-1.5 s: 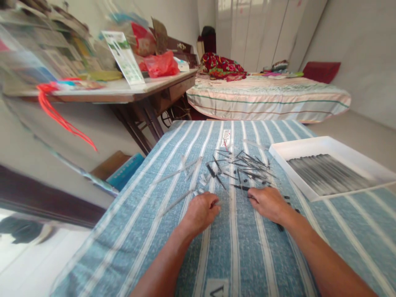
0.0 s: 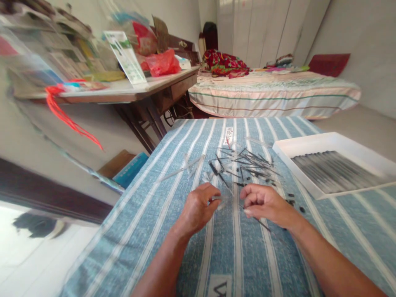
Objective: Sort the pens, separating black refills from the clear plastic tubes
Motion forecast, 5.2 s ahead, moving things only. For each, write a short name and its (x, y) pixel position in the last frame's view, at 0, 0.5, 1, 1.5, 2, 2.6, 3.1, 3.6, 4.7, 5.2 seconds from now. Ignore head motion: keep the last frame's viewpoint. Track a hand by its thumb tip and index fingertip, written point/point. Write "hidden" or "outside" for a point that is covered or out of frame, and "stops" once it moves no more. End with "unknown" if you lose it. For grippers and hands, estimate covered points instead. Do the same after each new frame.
clear plastic pen tube: (214, 200) (224, 206) (231, 213) (234, 211) (222, 194) (224, 213) (229, 219) (227, 222) (221, 230) (219, 228)
black pen refill: (259, 220) (258, 224) (271, 229) (262, 201) (245, 207) (224, 214) (229, 220) (227, 222) (220, 230) (218, 228)
small black end plug: hidden hidden hidden hidden hidden (258, 195) (247, 195) (245, 198) (242, 208) (241, 207)
left hand: (218, 200)/(221, 201) (228, 206)/(232, 211) (232, 214)/(233, 221) (237, 217)/(236, 219) (229, 199)/(226, 197) (232, 205)/(228, 204) (240, 216)/(234, 217) (241, 216)/(235, 216) (238, 222)/(235, 220) (235, 222)/(235, 221)
right hand: (245, 213)/(243, 201) (243, 218)/(242, 206) (250, 222)/(247, 209) (246, 198)/(245, 202) (269, 185)/(272, 185) (260, 199)/(259, 201) (250, 197)/(246, 194) (248, 199)/(244, 196) (244, 210)/(242, 207) (243, 210)/(240, 208)

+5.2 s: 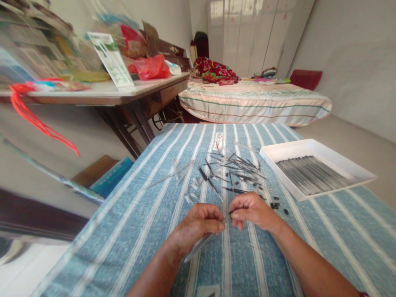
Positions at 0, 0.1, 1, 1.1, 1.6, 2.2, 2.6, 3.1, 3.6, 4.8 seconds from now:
clear plastic pen tube: (207, 238) (207, 237) (222, 221) (222, 221) (223, 221) (223, 222) (226, 218) (228, 214) (229, 213) (228, 205)
black pen refill: (207, 238) (207, 237) (222, 221) (222, 221) (223, 221) (223, 222) (226, 218) (228, 214) (229, 213) (228, 205)
left hand: (224, 229)/(224, 229) (224, 229)/(223, 228) (224, 230)/(220, 227) (224, 230)/(220, 227) (224, 231)/(220, 227) (224, 231)/(221, 227) (223, 223)/(223, 226) (218, 221)/(217, 230) (222, 222)/(219, 229) (186, 205)/(190, 201)
right hand: (232, 216)/(229, 215) (232, 216)/(229, 215) (227, 214)/(233, 222) (227, 215)/(233, 221) (228, 213)/(235, 223) (227, 216)/(234, 222) (227, 208)/(238, 219) (232, 201)/(242, 212) (234, 200)/(244, 210) (239, 193)/(238, 194)

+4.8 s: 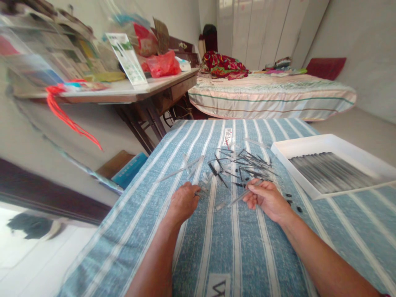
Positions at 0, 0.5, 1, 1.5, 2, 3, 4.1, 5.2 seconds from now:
clear plastic pen tube: (238, 198) (239, 194) (240, 190) (240, 191) (242, 192) (243, 192) (253, 185) (322, 162)
black pen refill: (238, 198) (239, 194) (240, 190) (240, 191) (242, 192) (243, 192) (253, 185) (322, 162)
clear pen cap: (202, 192) (207, 196) (221, 198) (224, 197) (229, 197) (233, 199) (242, 197) hidden
left hand: (197, 197)/(200, 194) (206, 199)/(206, 203) (221, 203)/(221, 204) (223, 202)/(223, 204) (230, 197)/(228, 202) (233, 198)/(233, 205) (219, 189)/(217, 192) (221, 191)/(220, 197)
right hand: (249, 187)/(248, 189) (251, 185)/(249, 186) (252, 184)/(250, 185) (251, 184)/(249, 187) (248, 187)/(248, 187) (245, 188)/(245, 189) (251, 179)/(251, 184) (323, 161)/(331, 164)

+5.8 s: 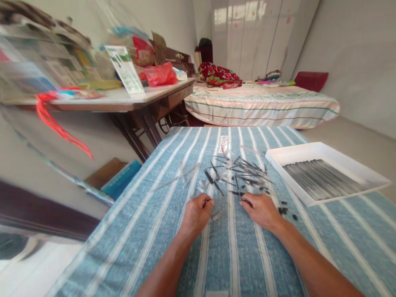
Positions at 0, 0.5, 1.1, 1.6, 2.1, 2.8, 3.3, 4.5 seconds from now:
clear plastic pen tube: (190, 171) (190, 171) (190, 171) (190, 171) (190, 175) (194, 182) (223, 199) (220, 208)
left hand: (212, 202)/(213, 208) (185, 192)/(187, 192) (184, 191)/(186, 186) (193, 190)/(196, 187) (187, 192)/(190, 187) (193, 192)/(194, 193) (221, 206)/(225, 201) (224, 204)/(226, 205)
right hand: (242, 201)/(243, 206) (243, 201)/(244, 206) (243, 202)/(245, 206) (243, 203)/(244, 207) (243, 203)/(244, 206) (244, 199)/(245, 203) (267, 197)/(269, 199) (257, 202)/(255, 203)

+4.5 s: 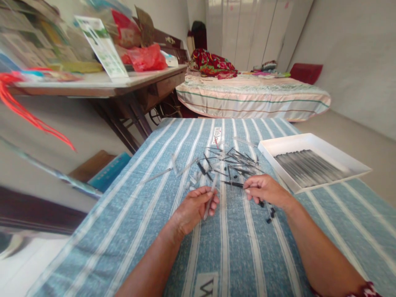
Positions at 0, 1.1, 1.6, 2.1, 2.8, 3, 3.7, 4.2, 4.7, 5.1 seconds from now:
clear plastic pen tube: (210, 198) (211, 189) (211, 192) (212, 194) (214, 198) (215, 199) (218, 204) (217, 203) (219, 207) (219, 207)
black pen refill: (234, 184) (234, 184) (234, 184) (233, 182) (241, 177) (242, 178) (225, 197) (219, 201) (219, 207) (219, 207)
small black end plug: hidden hidden hidden hidden (260, 172) (260, 172) (236, 189) (235, 187) (234, 191) (232, 193)
left hand: (214, 194)/(216, 195) (214, 193)/(216, 193) (214, 195)/(215, 195) (216, 196)/(218, 198) (217, 203)/(220, 204) (217, 204)/(220, 204) (220, 208)/(223, 211) (219, 207)/(223, 207) (222, 210)/(223, 213) (222, 209)/(224, 214)
right hand: (247, 191)/(245, 192) (247, 185)/(247, 186) (238, 188)/(240, 190) (236, 188)/(234, 191) (263, 172)/(262, 170) (262, 173)/(261, 171) (239, 189)/(237, 187) (237, 185)/(237, 187) (235, 189)/(235, 189) (233, 191)/(234, 190)

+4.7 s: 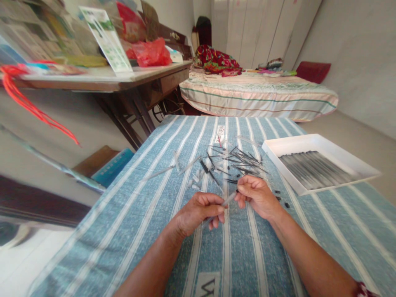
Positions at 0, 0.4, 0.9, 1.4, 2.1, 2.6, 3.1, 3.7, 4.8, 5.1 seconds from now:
clear plastic pen tube: (222, 206) (222, 207) (221, 208) (219, 210) (227, 210) (227, 208) (227, 207) (227, 207) (227, 198) (226, 200)
black pen refill: (222, 206) (222, 207) (221, 208) (219, 210) (227, 210) (227, 208) (227, 207) (227, 207) (227, 198) (226, 200)
left hand: (225, 210)/(226, 213) (225, 209)/(226, 214) (225, 209)/(225, 214) (224, 209)/(223, 216) (225, 218)/(226, 217) (225, 216)/(224, 214) (226, 218)/(224, 214) (227, 216)/(224, 214) (222, 204)/(222, 207) (222, 204)/(221, 209)
right hand: (238, 188)/(239, 189) (237, 191)/(237, 190) (234, 192)/(235, 192) (238, 197)/(235, 192) (235, 202)/(241, 212) (235, 197)/(243, 210) (234, 199)/(239, 206) (235, 197)/(241, 206) (234, 192)/(240, 200) (231, 198)/(233, 201)

